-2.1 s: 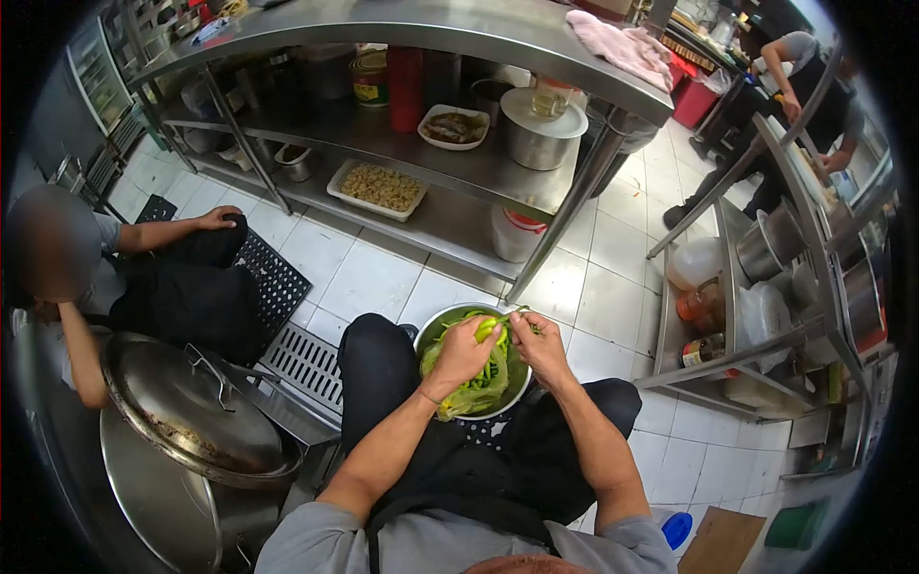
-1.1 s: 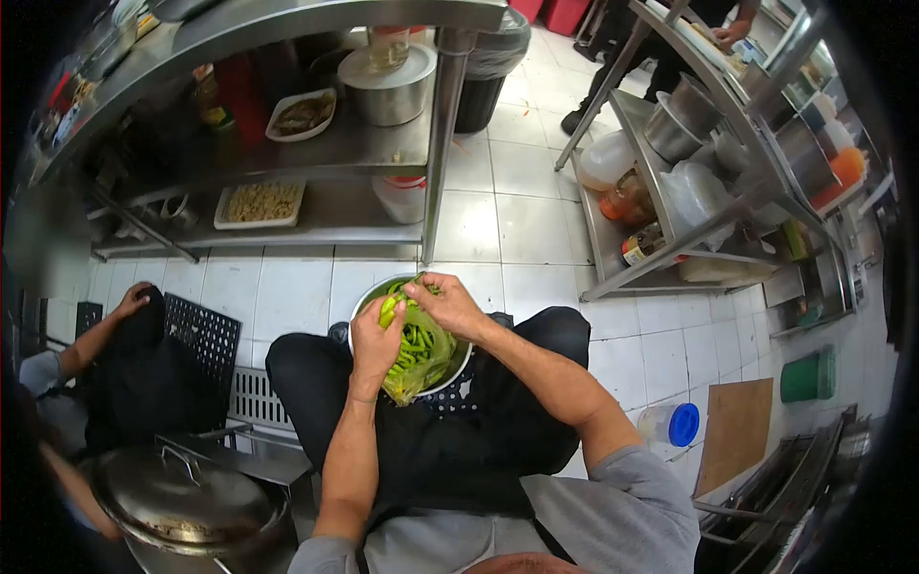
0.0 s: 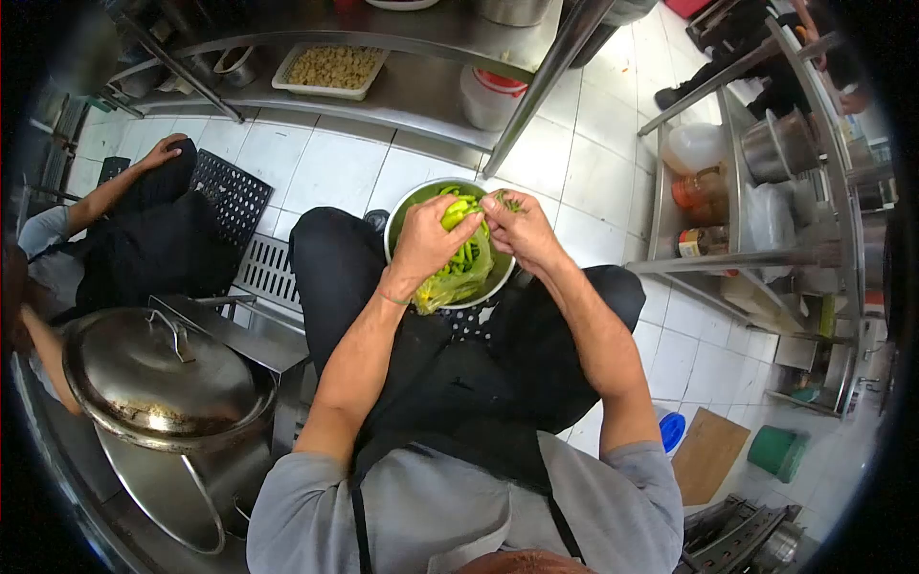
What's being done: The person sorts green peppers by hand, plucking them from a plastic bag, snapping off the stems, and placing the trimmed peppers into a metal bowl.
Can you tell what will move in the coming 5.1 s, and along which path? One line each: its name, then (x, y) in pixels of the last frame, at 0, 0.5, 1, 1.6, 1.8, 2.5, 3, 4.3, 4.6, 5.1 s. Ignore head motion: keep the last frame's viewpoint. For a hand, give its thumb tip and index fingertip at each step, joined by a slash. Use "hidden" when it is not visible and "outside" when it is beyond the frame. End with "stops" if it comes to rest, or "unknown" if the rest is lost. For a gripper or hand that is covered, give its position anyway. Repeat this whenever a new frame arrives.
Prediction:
handful of green peppers: (457, 214) (436, 201) hidden hidden hidden hidden hidden hidden hidden hidden
bunch of pepper stems: (510, 204) (555, 200) (560, 200) (547, 196) (544, 195) (534, 187) (532, 185) (521, 182) (530, 179) (540, 194)
handful of green peppers: hidden hidden hidden hidden hidden (478, 174) (475, 180) (477, 185) (478, 184) (465, 157)
left hand: (478, 215)/(461, 214) (449, 211)/(442, 197) (459, 269)/(459, 257) (449, 258)/(449, 239) (457, 251)/(455, 229) (497, 191)/(495, 188) (496, 192)/(490, 197) (469, 183)/(474, 177) (476, 182)/(478, 175) (491, 172)/(482, 165)
right hand: (487, 199)/(484, 210) (559, 169)/(551, 179) (548, 168)/(546, 196) (537, 165)/(532, 194) (534, 165)/(528, 191) (509, 178)/(502, 184) (506, 175)/(509, 191) (500, 168)/(505, 184) (512, 167)/(517, 186) (534, 169)/(528, 179)

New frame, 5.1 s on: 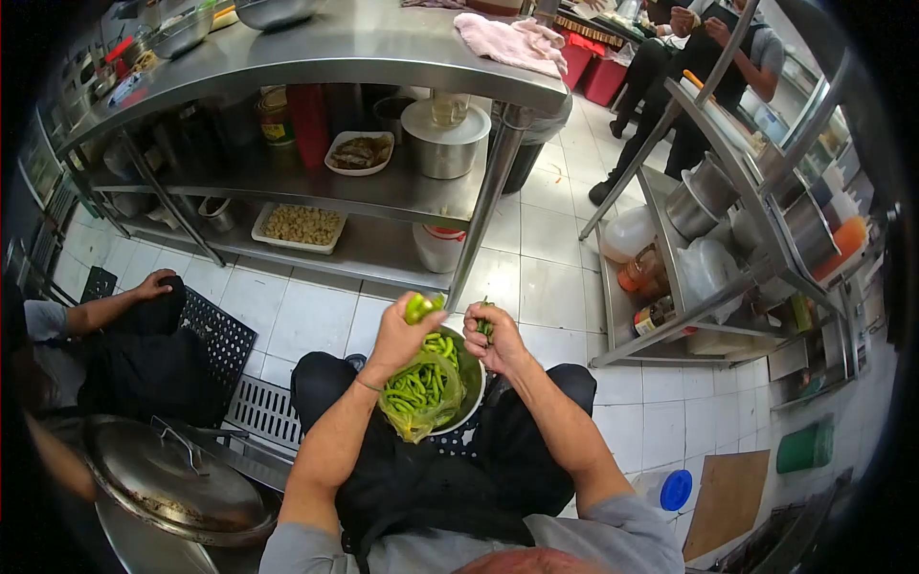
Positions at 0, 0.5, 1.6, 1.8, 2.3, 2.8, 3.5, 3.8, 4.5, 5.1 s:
bunch of pepper stems: (484, 326) (558, 300) (581, 186) (577, 60) hidden hidden hidden hidden hidden hidden
handful of green peppers: (421, 307) (372, 313) (377, 289) (383, 287) (375, 287) (418, 323) hidden hidden hidden hidden
left hand: (442, 316)/(434, 312) (362, 282)/(365, 285) (373, 260)/(372, 265) (378, 260)/(378, 264) (371, 268)/(371, 266) (417, 330)/(419, 318) (419, 351)/(420, 332) (399, 367)/(394, 358) (447, 370)/(433, 363) (429, 361)/(424, 360)
right hand: (475, 307)/(473, 315) (564, 276)/(560, 283) (600, 186)/(579, 183) (600, 153)/(585, 166) (499, 317)/(494, 306) (523, 337)/(526, 327) (537, 332)/(539, 322) (524, 344)/(527, 333) (500, 343)/(499, 334) (492, 348)/(495, 338)

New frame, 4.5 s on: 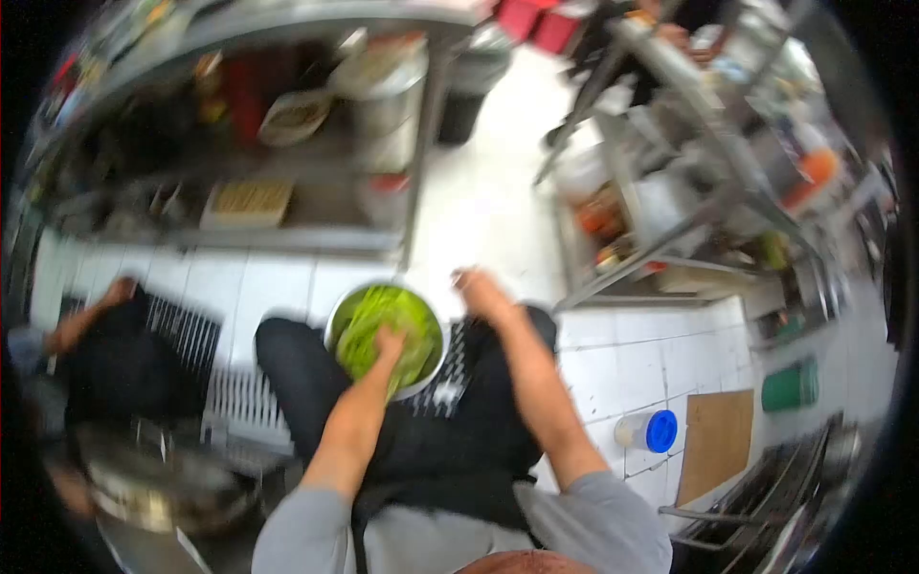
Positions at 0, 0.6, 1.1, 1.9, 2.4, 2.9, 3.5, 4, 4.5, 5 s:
handful of green peppers: hidden hidden (371, 308) (390, 289) (390, 284) (399, 293) (375, 299) hidden hidden hidden
bunch of pepper stems: hidden hidden hidden hidden hidden hidden (441, 258) (444, 273) stops
left hand: (408, 327)/(393, 321) (386, 318)/(382, 319) (361, 267)/(368, 274) (388, 279)/(386, 284) (395, 289)/(396, 298) (401, 290)/(398, 304) (390, 296)/(382, 296) (369, 360)/(368, 356) (373, 351)/(370, 353) (374, 354)/(371, 355)
right hand: (454, 290)/(452, 282) (445, 295)/(447, 285) (384, 326)/(383, 305) (401, 281)/(396, 282) (401, 285)/(403, 284) (409, 291)/(407, 295) (448, 245)/(444, 247) (449, 253)/(446, 254) (436, 259)/(430, 262) (441, 259)/(435, 260)

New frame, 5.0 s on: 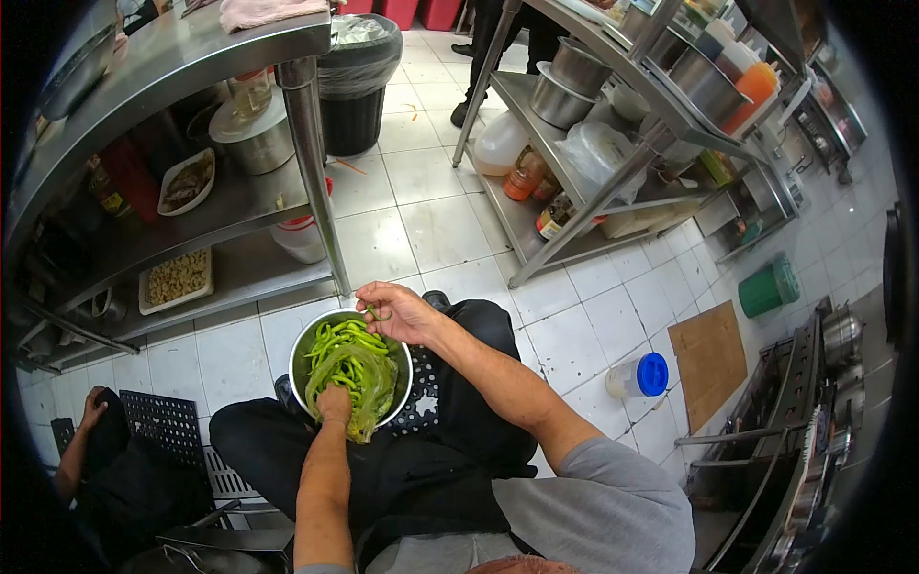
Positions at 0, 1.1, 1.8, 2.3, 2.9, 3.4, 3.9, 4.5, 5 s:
bunch of pepper stems: (375, 310) (367, 335) hidden hidden hidden hidden hidden (341, 272) (344, 270)
handful of green peppers: hidden (318, 360) (303, 351) (327, 358) (322, 344) (302, 337) (303, 333) (303, 331) (313, 335)
left hand: (343, 394)/(340, 395) (315, 364)/(319, 353) (302, 352)/(294, 349) (319, 337)/(340, 351) (333, 337)/(339, 337) (315, 321)/(325, 332) (316, 318)/(324, 334) (320, 321)/(319, 326) (330, 339)/(319, 339)
right hand: (366, 294)/(362, 295) (351, 322)/(349, 321) (332, 353)/(337, 361) (343, 328)/(333, 330) (336, 330)/(339, 325) (319, 313)/(320, 311) (319, 311)/(322, 310) (333, 260)/(332, 271) (342, 251)/(329, 254)

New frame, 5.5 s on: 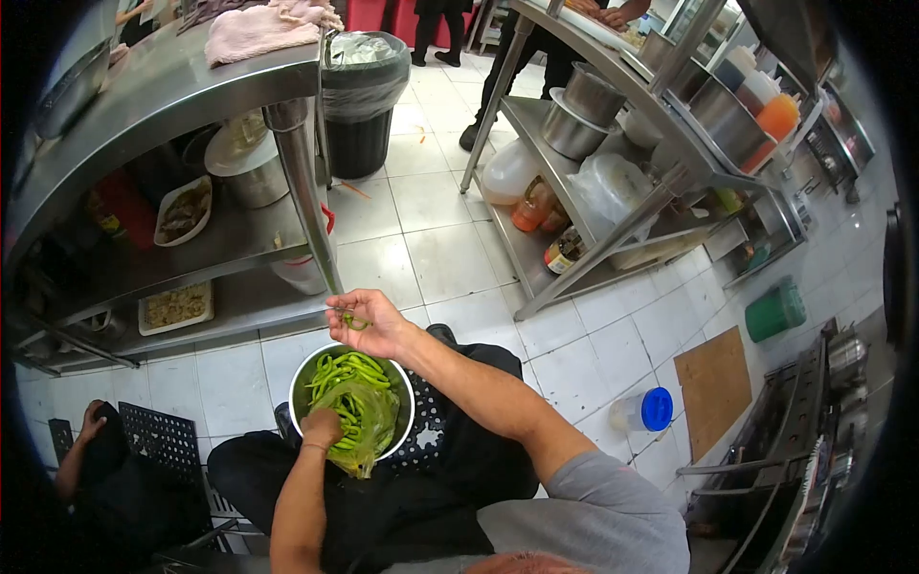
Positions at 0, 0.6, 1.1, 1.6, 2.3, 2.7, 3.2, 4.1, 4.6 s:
bunch of pepper stems: (352, 319) (364, 319) (370, 318) (357, 354) (332, 352) (325, 365) (327, 366) (335, 356) (355, 328)
handful of green peppers: hidden hidden hidden (273, 400) (271, 360) (265, 361) (278, 368) (288, 383) (287, 389)
left hand: (335, 429)/(332, 425) (341, 428)/(338, 422) (323, 430)/(324, 422) (288, 407)/(292, 392) (278, 362)/(275, 336) (275, 365)/(275, 349) (294, 367)/(285, 349) (294, 363)/(310, 362) (278, 366)/(293, 364)
right hand: (343, 295)/(331, 300) (348, 294)/(344, 298) (356, 297)/(345, 298) (341, 341)/(334, 344) (311, 326)/(310, 333) (307, 344)/(307, 356) (314, 345)/(312, 359) (310, 340)/(309, 346) (352, 303)/(342, 315)

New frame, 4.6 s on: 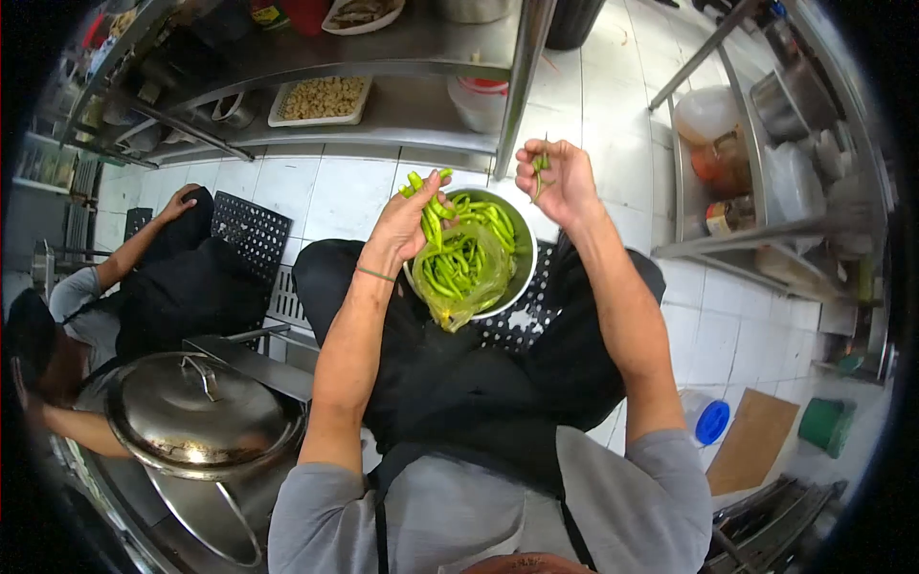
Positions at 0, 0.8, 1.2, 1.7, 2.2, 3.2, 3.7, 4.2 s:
bunch of pepper stems: (540, 166) (593, 168) (574, 171) (570, 174) hidden hidden (541, 171) (573, 160)
left hand: (433, 174)/(447, 180) (429, 218)/(427, 196) (445, 246)/(439, 250) (447, 262)/(446, 261) (460, 193)/(463, 186) (460, 186)/(453, 200) (446, 269)/(445, 268) (446, 267)/(437, 268)
right hand: (548, 141)/(533, 147) (595, 145)/(586, 153) (574, 151)/(560, 148) (564, 142)/(559, 155) (514, 162)/(512, 184) (477, 169)/(490, 188) (534, 131)/(541, 159) (576, 126)/(570, 140)

